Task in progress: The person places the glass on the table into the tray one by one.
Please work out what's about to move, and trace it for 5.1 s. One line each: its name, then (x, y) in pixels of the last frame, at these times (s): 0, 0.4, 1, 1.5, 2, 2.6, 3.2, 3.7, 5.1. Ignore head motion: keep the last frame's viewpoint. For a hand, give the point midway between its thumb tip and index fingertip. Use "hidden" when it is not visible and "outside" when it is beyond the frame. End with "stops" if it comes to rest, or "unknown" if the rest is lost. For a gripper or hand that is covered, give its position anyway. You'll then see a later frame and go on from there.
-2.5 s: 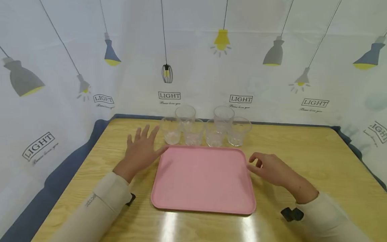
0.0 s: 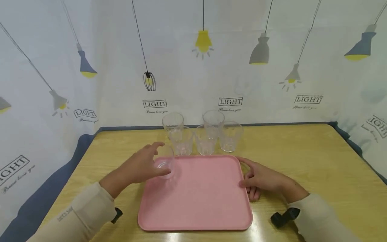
clear glass: (182, 142) (182, 142) (182, 142) (182, 142) (182, 142) (183, 141) (182, 141) (182, 135) (160, 183)
left hand: (170, 155) (167, 155) (174, 145) (187, 134) (193, 133) (192, 137) (189, 134) (191, 128) (171, 176)

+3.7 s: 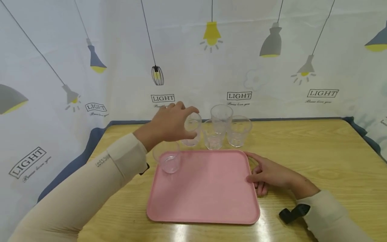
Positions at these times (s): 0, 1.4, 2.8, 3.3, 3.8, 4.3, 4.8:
clear glass: (190, 130) (168, 177) (164, 184) stops
left hand: (198, 123) (179, 171) (175, 170) (180, 141) (188, 122) (189, 115) (188, 116)

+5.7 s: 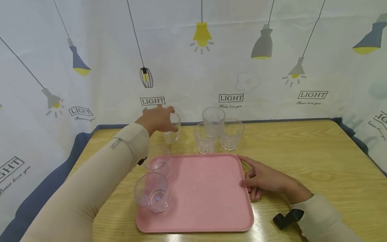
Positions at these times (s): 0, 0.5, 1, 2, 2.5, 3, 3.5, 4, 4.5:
clear glass: (171, 128) (176, 132) (183, 143) (190, 160) stops
left hand: (177, 121) (182, 125) (189, 139) (196, 155) (197, 155) (193, 144) (160, 141) (141, 140) (146, 148)

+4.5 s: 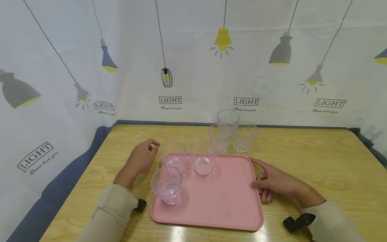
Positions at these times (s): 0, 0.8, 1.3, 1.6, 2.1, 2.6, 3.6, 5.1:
clear glass: (244, 137) (244, 137) (244, 137) (244, 137) (244, 137) (244, 137) (248, 142) (207, 183)
left hand: (161, 144) (173, 156) stops
right hand: (247, 167) (246, 167) (252, 157) (256, 138) (248, 129) (244, 132) (248, 138) (207, 180)

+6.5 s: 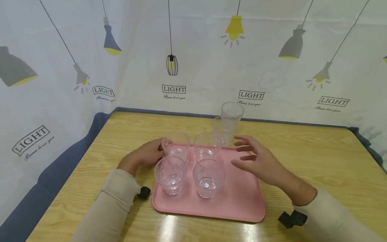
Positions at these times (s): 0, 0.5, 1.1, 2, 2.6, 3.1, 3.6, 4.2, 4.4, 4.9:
clear glass: (223, 131) (223, 131) (223, 131) (224, 131) (235, 135) (239, 146) (239, 150) stops
right hand: (231, 148) (233, 132) (228, 129) (226, 129) (236, 130) (240, 143) (239, 148) (238, 149) (242, 143) (247, 128)

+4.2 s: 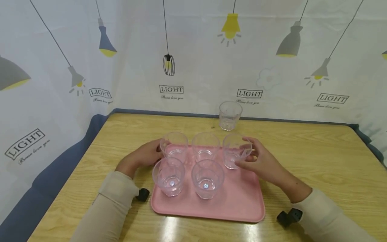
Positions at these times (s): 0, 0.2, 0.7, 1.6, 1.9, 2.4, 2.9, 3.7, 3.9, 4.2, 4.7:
clear glass: (229, 116) (229, 116) (229, 116) (229, 116) (229, 116) (229, 116) (230, 116) (243, 116) (244, 117) (245, 117) (248, 131)
right hand: (237, 148) (241, 143) (246, 127) (236, 113) (234, 112) (231, 111) (232, 112) (245, 111) (247, 111) (247, 112) (249, 127)

